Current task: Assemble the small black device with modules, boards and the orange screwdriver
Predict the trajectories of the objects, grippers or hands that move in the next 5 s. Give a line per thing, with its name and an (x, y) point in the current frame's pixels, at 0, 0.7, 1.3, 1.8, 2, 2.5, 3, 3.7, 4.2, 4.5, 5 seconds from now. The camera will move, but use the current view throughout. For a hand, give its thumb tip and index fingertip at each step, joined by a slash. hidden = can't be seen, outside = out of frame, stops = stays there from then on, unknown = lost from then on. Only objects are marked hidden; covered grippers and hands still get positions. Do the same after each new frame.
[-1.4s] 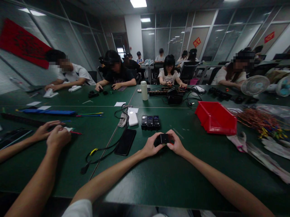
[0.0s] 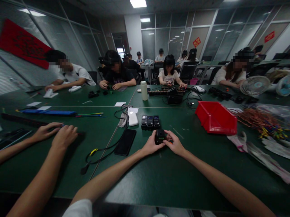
small black device: (160, 136) (161, 136) (160, 134) (160, 134) (160, 134) (159, 134) (159, 136) (155, 133) (152, 132) (151, 131) (149, 131)
orange and black screwdriver: (169, 144) (169, 144) (169, 144) (169, 144) (169, 144) (169, 144) (169, 144) (165, 140) (169, 132) (169, 133) (169, 134)
left hand: (165, 144)/(162, 133) (165, 143)/(162, 131) (162, 138)/(160, 130) (162, 138)/(160, 129) (162, 138)/(160, 129) (162, 139)/(160, 129) (162, 141)/(161, 130) (158, 137)/(154, 125) (156, 135)/(151, 125) (155, 134)/(149, 125) (154, 133)/(148, 124)
right hand: (165, 141)/(164, 131) (164, 141)/(164, 130) (165, 136)/(166, 127) (165, 136)/(165, 127) (167, 134)/(165, 127) (167, 135)/(165, 127) (166, 137)/(164, 128) (163, 143)/(163, 135) (170, 132)/(168, 131) (169, 136)/(170, 132) (171, 135)/(169, 135)

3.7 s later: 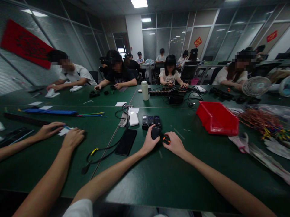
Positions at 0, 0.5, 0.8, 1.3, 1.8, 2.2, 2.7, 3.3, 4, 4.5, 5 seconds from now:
small black device: (156, 133) (153, 133) stops
orange and black screwdriver: (166, 140) (170, 132) (170, 133) (170, 135) (170, 133) (170, 134) (170, 134) (171, 134) (171, 135) (171, 134) (171, 132)
left hand: (159, 137)/(155, 125) (157, 135)/(152, 125) (156, 134)/(151, 125) (155, 133)/(149, 124) (155, 133)/(148, 125) (155, 133)/(149, 124) stops
right hand: (164, 143)/(164, 135) (171, 133)/(169, 132) (170, 136)/(171, 132) (172, 135)/(170, 136) (173, 135)/(172, 132) (173, 134)/(172, 133) (173, 134)/(172, 134) (174, 133)/(172, 134) (174, 133)/(173, 134) (174, 133)/(173, 134) (174, 133)/(176, 130)

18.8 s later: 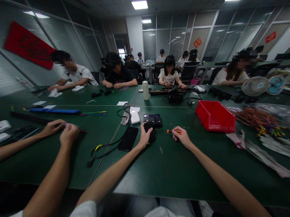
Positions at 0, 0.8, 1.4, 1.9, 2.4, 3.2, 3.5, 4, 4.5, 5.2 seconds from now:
orange and black screwdriver: (170, 131) (171, 133) (171, 133) (171, 134) (170, 134) (169, 135) (169, 136) (168, 138) stops
right hand: (173, 131)/(173, 132) (173, 132)/(174, 133) (174, 132)/(175, 134) (174, 132)/(175, 134) (173, 133)/(173, 133) (171, 137)/(171, 134) (170, 138)/(169, 136) (170, 138)/(169, 140) (168, 141)/(167, 140) (168, 142)/(169, 141)

